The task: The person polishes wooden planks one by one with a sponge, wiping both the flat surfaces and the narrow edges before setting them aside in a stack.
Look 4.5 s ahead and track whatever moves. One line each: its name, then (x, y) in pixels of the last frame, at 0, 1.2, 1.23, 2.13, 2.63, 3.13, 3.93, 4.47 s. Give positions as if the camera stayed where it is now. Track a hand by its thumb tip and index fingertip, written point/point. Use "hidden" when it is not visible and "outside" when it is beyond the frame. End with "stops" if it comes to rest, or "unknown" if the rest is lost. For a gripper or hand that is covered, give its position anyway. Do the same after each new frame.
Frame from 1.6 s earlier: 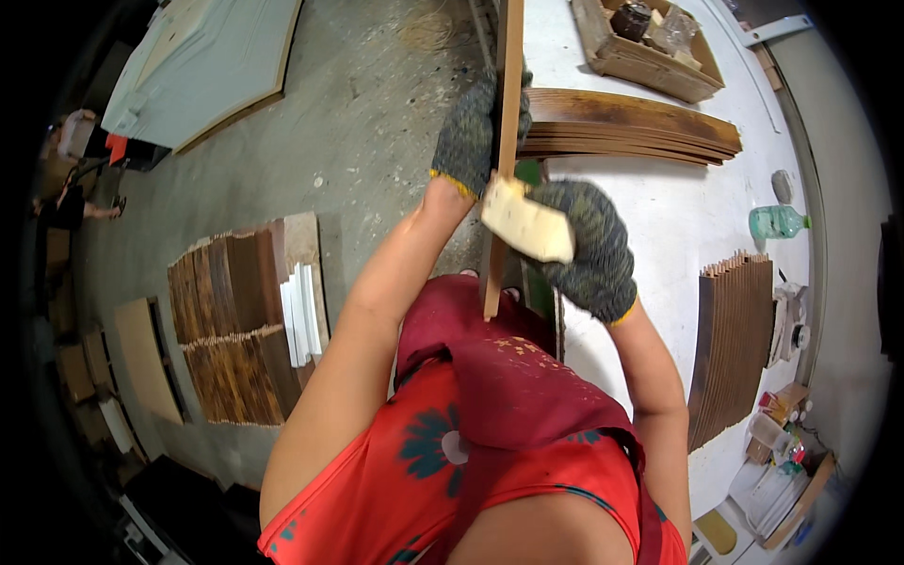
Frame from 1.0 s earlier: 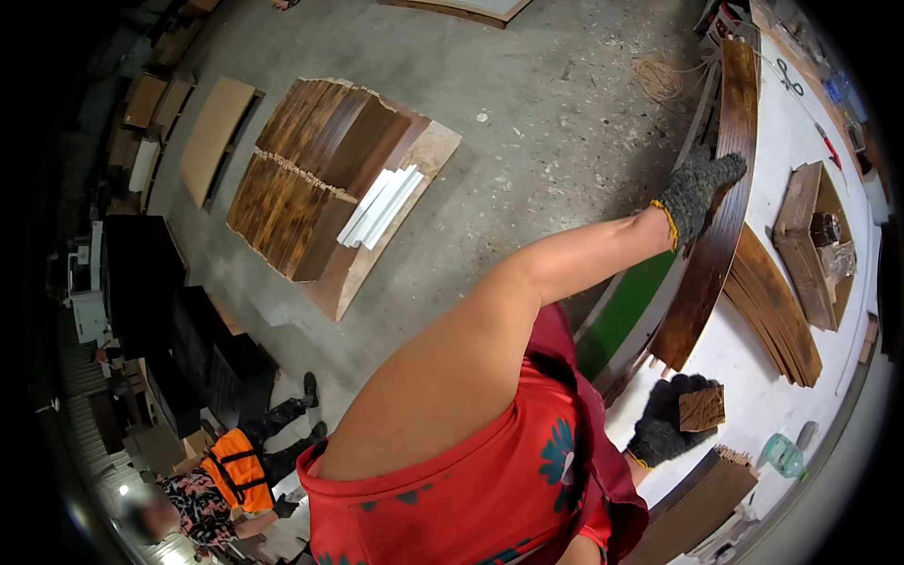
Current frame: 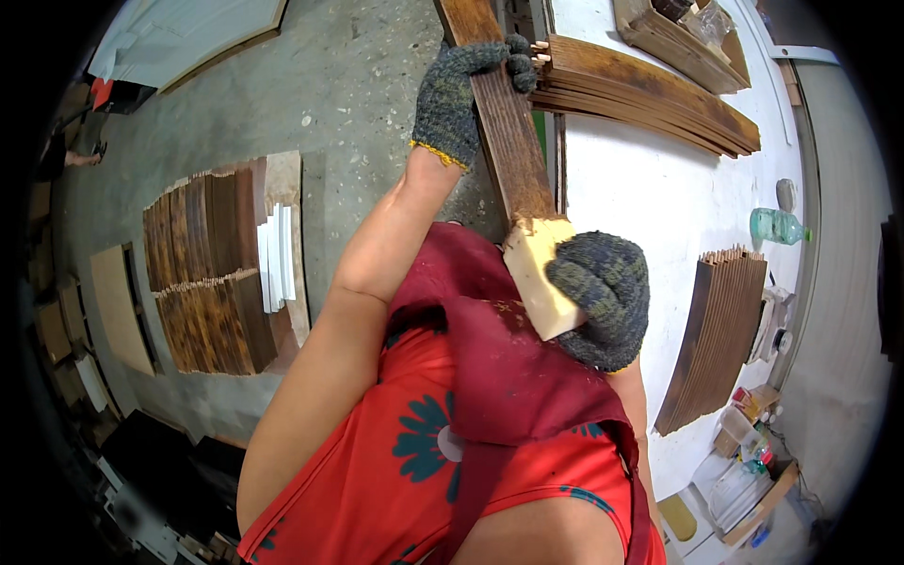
yellow sponge with brown-stained end: (541, 277) (625, 258) (626, 257) (537, 248) (523, 264) (572, 250) (542, 268) (567, 221)
curved brown wooden plank with dowels: (497, 106) (494, 109) (493, 107) (449, 120) (439, 127) (454, 118) (463, 123) (455, 114)
left hand: (492, 51)/(515, 48) (452, 37)/(484, 39) (450, 39)/(479, 40) (433, 78)/(448, 80) (431, 67)/(447, 52) (430, 72)/(449, 72) (444, 76)/(459, 79) (446, 80)/(455, 78)
right hand: (552, 312)/(553, 271) (598, 275)/(643, 244) (597, 275)/(644, 242) (541, 291)/(565, 239) (536, 297)/(543, 252) (618, 290)/(638, 243) (577, 315)/(567, 280) (611, 267)/(616, 224)

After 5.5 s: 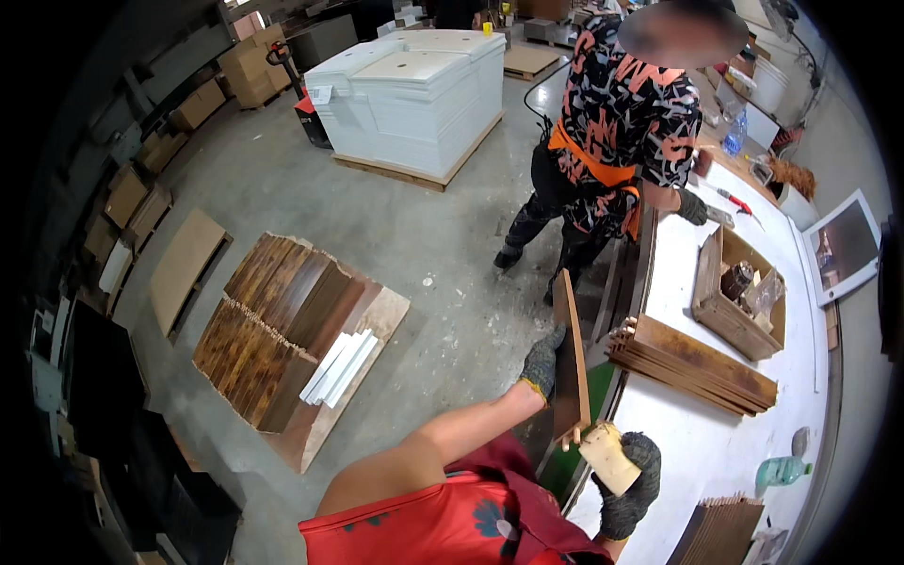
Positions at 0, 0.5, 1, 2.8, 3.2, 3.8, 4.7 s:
yellow sponge with brown-stained end: (609, 459) (618, 490) (624, 533) (630, 516) (600, 499) (596, 552) outside
curved brown wooden plank with dowels: (569, 356) (557, 384) (545, 407) (549, 371) (559, 292) (675, 427) (684, 405)
left hand: (562, 327)/(574, 332) (547, 356)/(558, 360) (551, 378)/(559, 389) (538, 344)/(546, 344) (566, 332)/(568, 307) (673, 431)/(685, 414) (665, 417)/(685, 405)
right hand: (603, 465)/(624, 453) (604, 495)/(630, 487) (606, 538)/(646, 531) (638, 526)/(640, 502) (609, 512)/(608, 490) outside/(600, 549) outside

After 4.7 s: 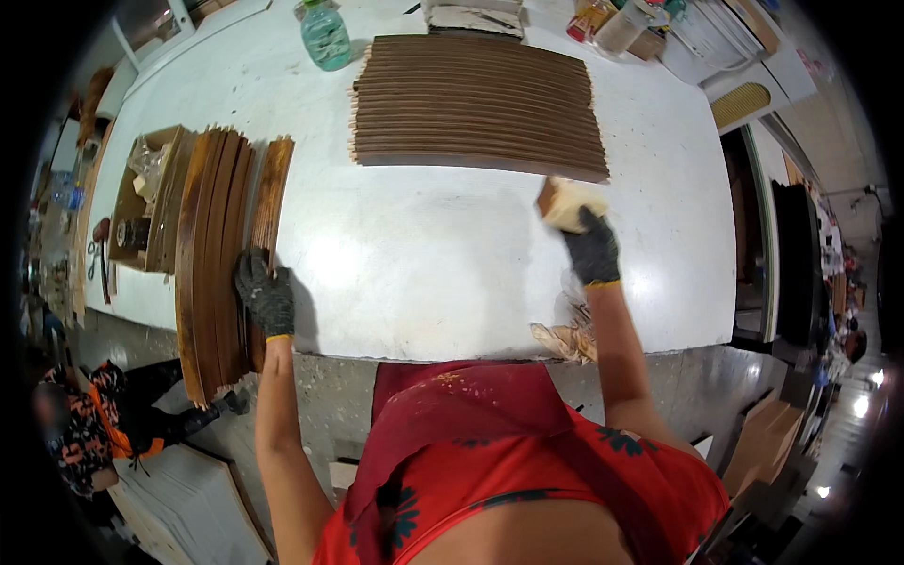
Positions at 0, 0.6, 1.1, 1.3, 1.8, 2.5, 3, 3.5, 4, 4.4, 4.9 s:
yellow sponge with brown-stained end: (569, 205) (611, 200) (623, 268) (641, 200) (498, 275) (552, 178) (446, 237) (216, 397) (240, 171) (437, 145) (135, 147)
curved brown wooden plank with dowels: (266, 233) (261, 253) stops
curved brown wooden plank with dowels: (480, 164) (478, 169) (477, 182) (437, 181) (385, 195) (317, 243) (221, 278) (272, 270) (233, 251) (301, 148) (266, 162)
left hand: (276, 268)/(256, 251) (481, 197)/(489, 156) (511, 191)/(535, 145) (454, 187)/(447, 137) (407, 212)/(371, 162) (303, 274)/(306, 209) (169, 336)/(207, 274) (226, 291)/(191, 219) (168, 276)/(203, 243) (318, 224)/(305, 203) (295, 224)/(279, 206)
right hand: (587, 210)/(577, 192) (625, 204)/(616, 191) (641, 241)/(626, 199) (665, 248)/(658, 178) (471, 314)/(463, 269) (547, 226)/(582, 138) (444, 330)/(460, 151) (263, 421)/(162, 330) (247, 225)/(235, 70) (438, 176)/(478, 101) (171, 228)/(119, 107)

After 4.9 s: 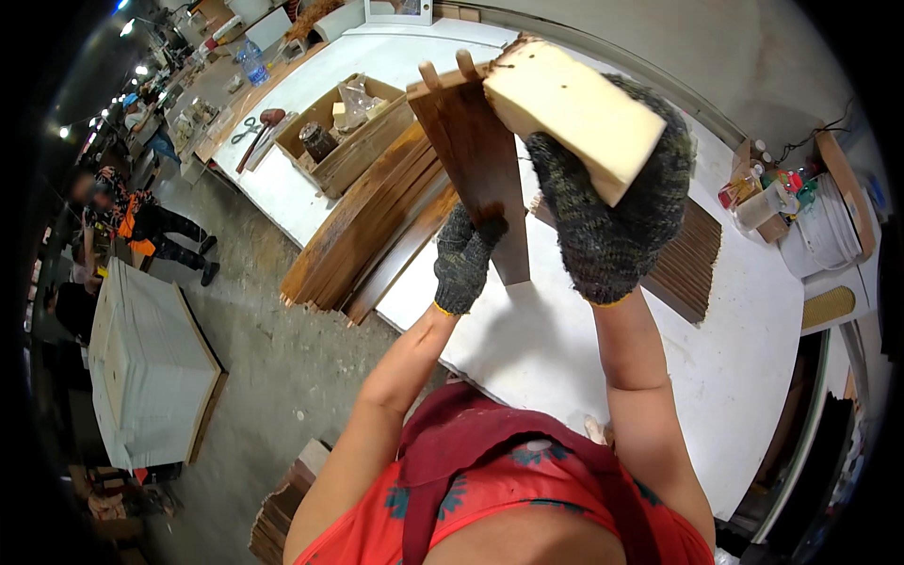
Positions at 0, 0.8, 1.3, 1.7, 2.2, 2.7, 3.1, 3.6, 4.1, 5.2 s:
yellow sponge with brown-stained end: (572, 113) (584, 287) (498, 40) (502, 226) (594, 334) (564, 319) (607, 324) (501, 368) (597, 326) (569, 348)
curved brown wooden plank with dowels: (480, 169) (390, 192) (483, 211) (437, 202) (406, 213) (456, 218) (477, 233) (480, 239) (478, 254) (518, 240)
left hand: (497, 223)/(490, 204) (371, 206)/(365, 183) (466, 219)/(502, 233) (401, 193)/(437, 186) (328, 172)/(363, 159) (453, 203)/(462, 182) (468, 205)/(474, 193) (471, 210)/(477, 198) (461, 208)/(479, 199) (499, 197)/(519, 188)
right hand: (531, 157)/(598, 99) (578, 294)/(596, 272) (530, 51)/(529, 11) (493, 255)/(511, 196) (604, 342)/(599, 310) (546, 334)/(549, 310) (602, 343)/(626, 307) (520, 400)/(496, 384) (591, 343)/(608, 318) (560, 360)/(573, 344)

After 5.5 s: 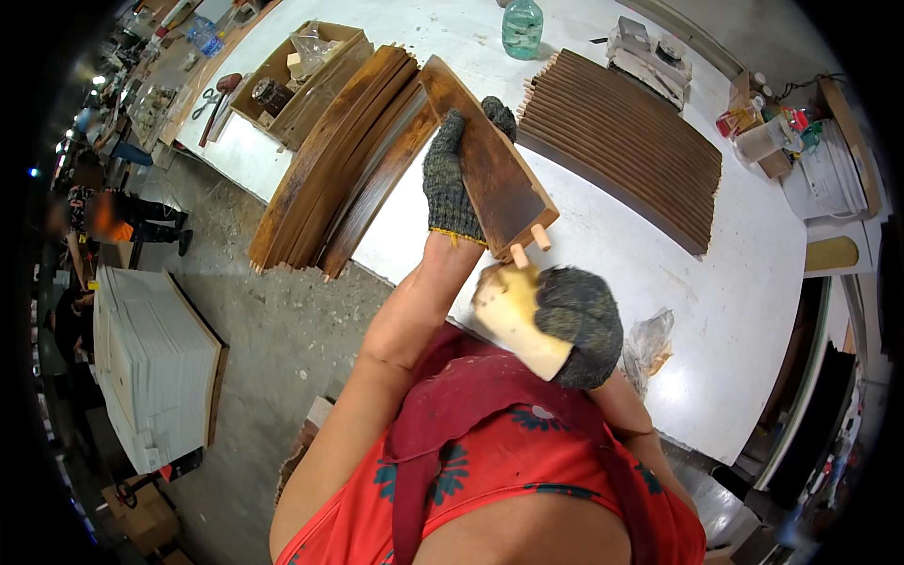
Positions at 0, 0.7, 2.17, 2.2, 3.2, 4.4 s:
yellow sponge with brown-stained end: (518, 319) (558, 302) (629, 292) (633, 294) (562, 327) (718, 28)
curved brown wooden plank with dowels: (490, 164) (501, 150) (498, 181) (499, 183) (496, 165) (536, 173)
left hand: (455, 122)/(481, 110) (497, 129)/(510, 124) (485, 128)/(504, 123) (485, 129)/(504, 124) (474, 151)/(499, 146) (480, 243)/(485, 220)
right hand: (533, 345)/(530, 319) (577, 352)/(556, 318) (622, 307)/(643, 279) (624, 308)/(649, 280) (578, 354)/(572, 324) (711, 37)/(741, 23)

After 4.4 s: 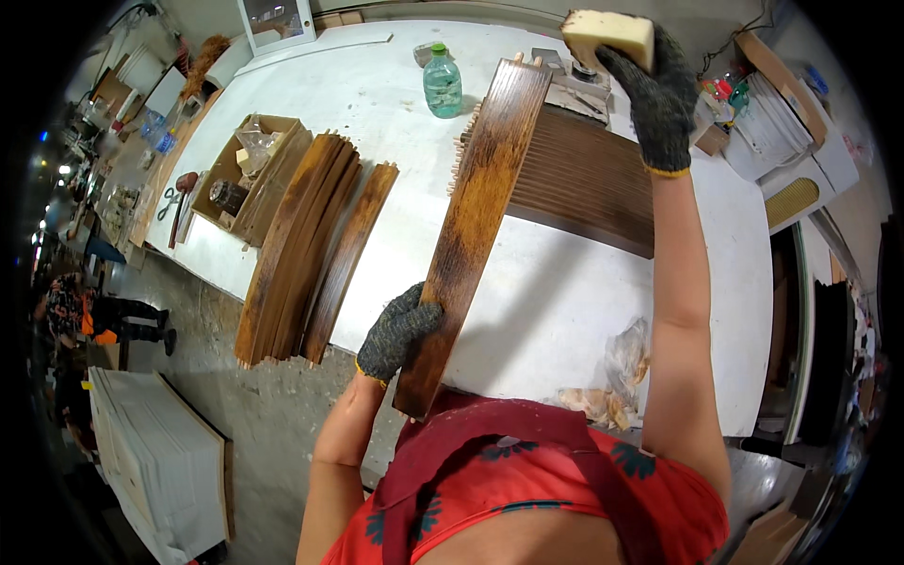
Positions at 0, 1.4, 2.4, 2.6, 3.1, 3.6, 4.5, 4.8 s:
yellow sponge with brown-stained end: (609, 38) (570, 308) (583, 313) (626, 293) (657, 262) (667, 313) (538, 289) (557, 256)
curved brown wooden plank with dowels: (472, 233) (351, 250) (350, 235) (351, 238) (343, 255) stops
curved brown wooden plank with dowels: hidden (550, 221) (550, 221) (550, 221) (550, 221) (541, 232) (482, 193) (475, 212)
left hand: (436, 309)/(438, 285) (336, 287)/(328, 259) (338, 278)/(333, 256) (345, 277)/(341, 256) (529, 273)/(533, 246) (592, 277)/(616, 247) (501, 204)/(476, 156) (493, 217)/(472, 177)
right hand: (603, 51)/(631, 22) (580, 313)/(578, 291) (597, 317)/(592, 299) (640, 297)/(636, 280) (670, 263)/(660, 252) (687, 327)/(679, 291) (510, 352)/(557, 271) (533, 304)/(571, 241)

